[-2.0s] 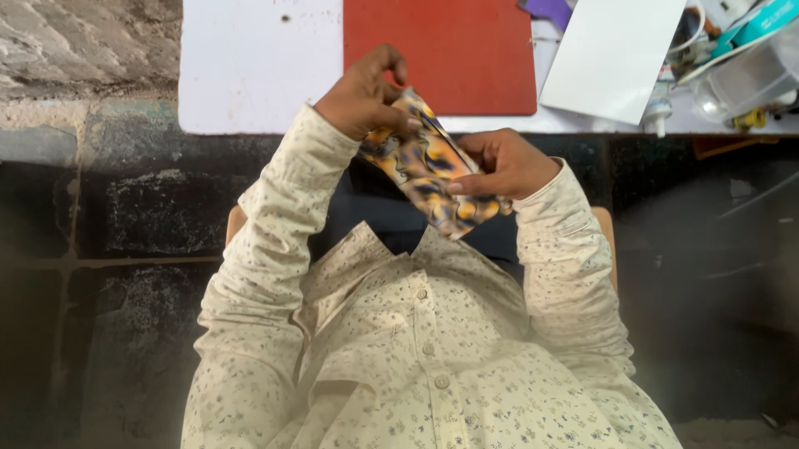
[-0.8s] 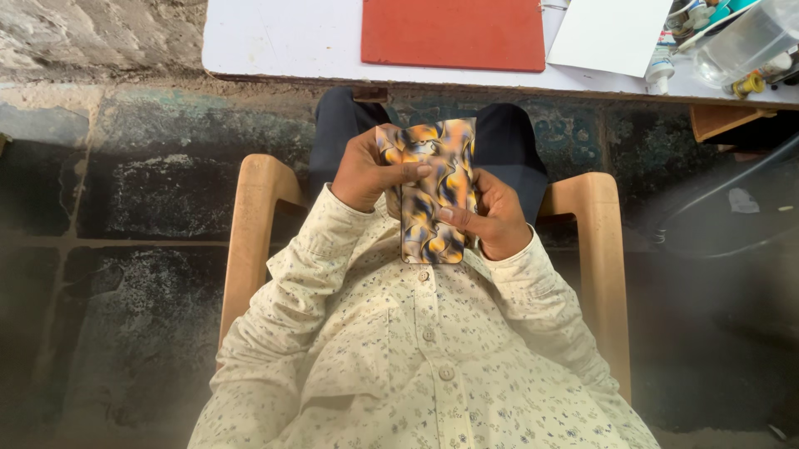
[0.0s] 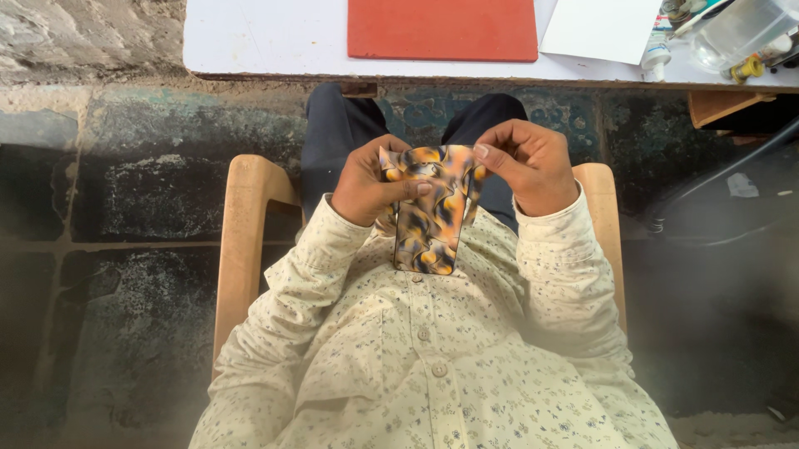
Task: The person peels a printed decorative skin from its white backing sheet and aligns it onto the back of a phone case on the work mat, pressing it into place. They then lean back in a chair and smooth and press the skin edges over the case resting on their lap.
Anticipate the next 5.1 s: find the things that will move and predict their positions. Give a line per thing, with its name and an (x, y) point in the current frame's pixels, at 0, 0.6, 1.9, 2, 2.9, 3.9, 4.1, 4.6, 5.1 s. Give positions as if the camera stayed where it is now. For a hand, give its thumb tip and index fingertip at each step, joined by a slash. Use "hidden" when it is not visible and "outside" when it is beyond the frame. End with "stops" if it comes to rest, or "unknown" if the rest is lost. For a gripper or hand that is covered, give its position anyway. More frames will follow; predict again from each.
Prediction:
phone case with orange and black patterned skin: (431, 207) (433, 205) (432, 202) (433, 202) (432, 202) (461, 185) (464, 213) (458, 218) (456, 218)
left hand: (427, 186)/(416, 163) (429, 188)/(423, 154) (406, 142)/(417, 151) (406, 143)/(417, 152) (419, 159)/(417, 154) (461, 164)/(457, 150) (465, 184)/(462, 174) (451, 182)/(454, 180) (449, 188)/(450, 183)
right hand: (481, 149)/(480, 148) (494, 140)/(491, 142) (479, 156)/(488, 144) (480, 156)/(488, 144) (486, 153)/(491, 151) (511, 156)/(521, 155) (509, 184)/(517, 184) (506, 194)/(510, 193) (506, 199)/(510, 196)

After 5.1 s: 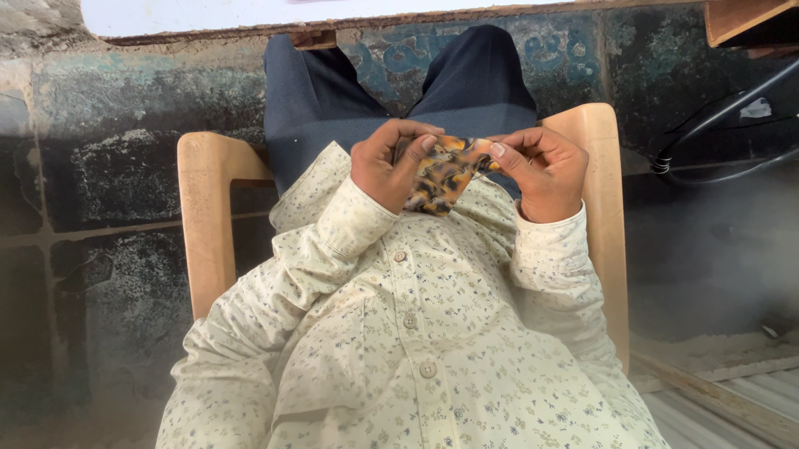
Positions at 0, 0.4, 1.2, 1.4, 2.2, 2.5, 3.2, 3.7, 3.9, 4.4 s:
phone case with orange and black patterned skin: (443, 173) (441, 173) (440, 175) (439, 176) (439, 176) (438, 176) (438, 175) (436, 167) (435, 164) (433, 161)
left hand: (432, 141)/(433, 135) (428, 134)/(430, 138) (428, 139)/(427, 144) (427, 140)/(428, 145) (428, 140)/(428, 145) (427, 140)/(427, 145) (424, 139)/(423, 141) (421, 129)/(422, 128) (420, 123)/(422, 122) (418, 117)/(420, 116)
right hand: (496, 147)/(501, 143) (494, 147)/(499, 145) (493, 150)/(496, 149) (491, 149)/(494, 148) (492, 149)/(495, 147) (490, 150)/(494, 148) (491, 147)/(494, 144) (491, 135)/(492, 134) (489, 128)/(490, 128) (487, 122)/(488, 124)

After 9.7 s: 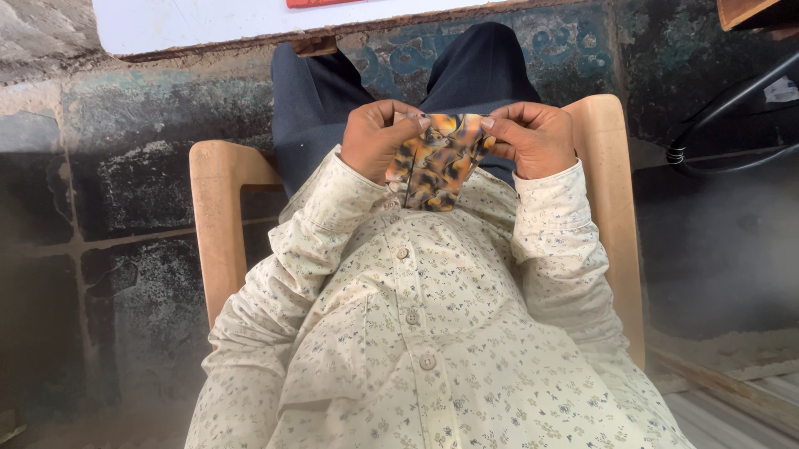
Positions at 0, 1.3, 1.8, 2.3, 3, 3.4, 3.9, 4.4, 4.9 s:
left hand: (425, 120)/(423, 121) (432, 123)/(423, 122) (428, 126)/(416, 118) (436, 127)/(417, 103) (454, 128)/(407, 79) (459, 132)/(403, 76) (452, 130)/(403, 79) (428, 128)/(398, 83) (430, 128)/(400, 86)
right hand: (488, 121)/(490, 121) (486, 122)/(487, 121) (484, 123)/(485, 123) (483, 123)/(484, 122) (482, 125)/(484, 124) (478, 126)/(483, 123) (475, 129)/(486, 124) (476, 127)/(490, 102) (447, 132)/(487, 90)

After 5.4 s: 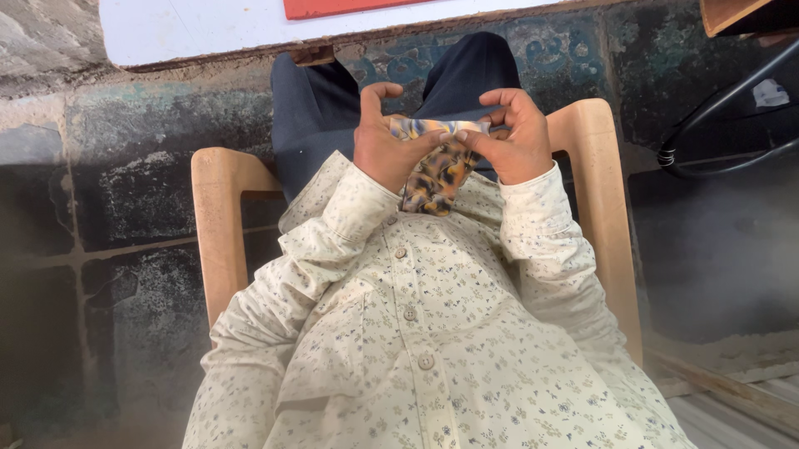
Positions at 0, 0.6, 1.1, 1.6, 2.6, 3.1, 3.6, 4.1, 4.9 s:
phone case with orange and black patterned skin: (437, 166) (432, 137) (439, 145) (420, 147) (405, 168) (406, 184) stops
left hand: (438, 133)/(398, 95) (412, 116)/(371, 87) (409, 144)/(387, 77) (392, 144)/(388, 122) (359, 173)/(351, 155) (367, 187)/(357, 169) (346, 166)/(348, 172) stops
right hand: (462, 137)/(482, 101) (459, 161)/(467, 122) (476, 165)/(468, 138) (476, 143)/(470, 118) (466, 139)/(457, 129) (461, 158)/(458, 151) (466, 153)/(466, 154) (467, 158)/(469, 161) (467, 158)/(468, 161)

